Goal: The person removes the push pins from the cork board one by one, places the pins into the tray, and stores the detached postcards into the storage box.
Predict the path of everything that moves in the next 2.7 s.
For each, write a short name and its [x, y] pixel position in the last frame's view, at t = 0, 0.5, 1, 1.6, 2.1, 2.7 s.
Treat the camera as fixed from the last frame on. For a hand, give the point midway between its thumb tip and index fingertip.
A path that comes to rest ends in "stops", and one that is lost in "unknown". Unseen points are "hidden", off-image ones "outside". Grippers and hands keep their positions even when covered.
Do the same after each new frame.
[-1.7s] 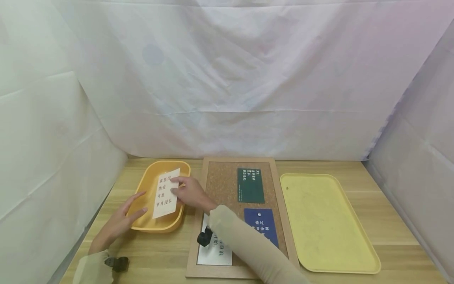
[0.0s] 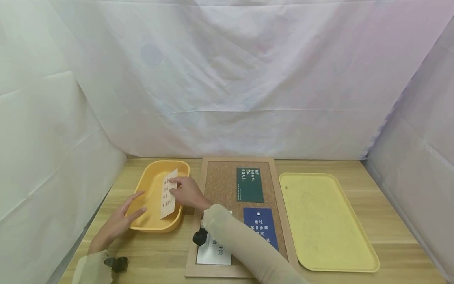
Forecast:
cream postcard with red writing: [169, 194] [169, 197] [167, 197] [165, 198] [165, 198] [164, 202]

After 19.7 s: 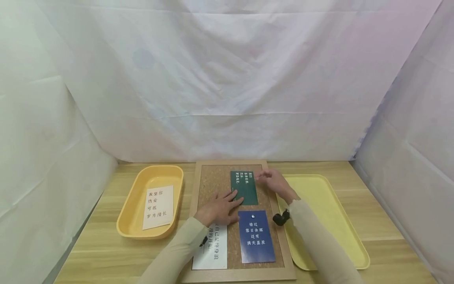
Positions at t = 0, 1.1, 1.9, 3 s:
small push pin: [258, 176] [273, 181] [281, 184] hidden
right hand: [258, 179] [275, 183] [282, 185] [285, 185]

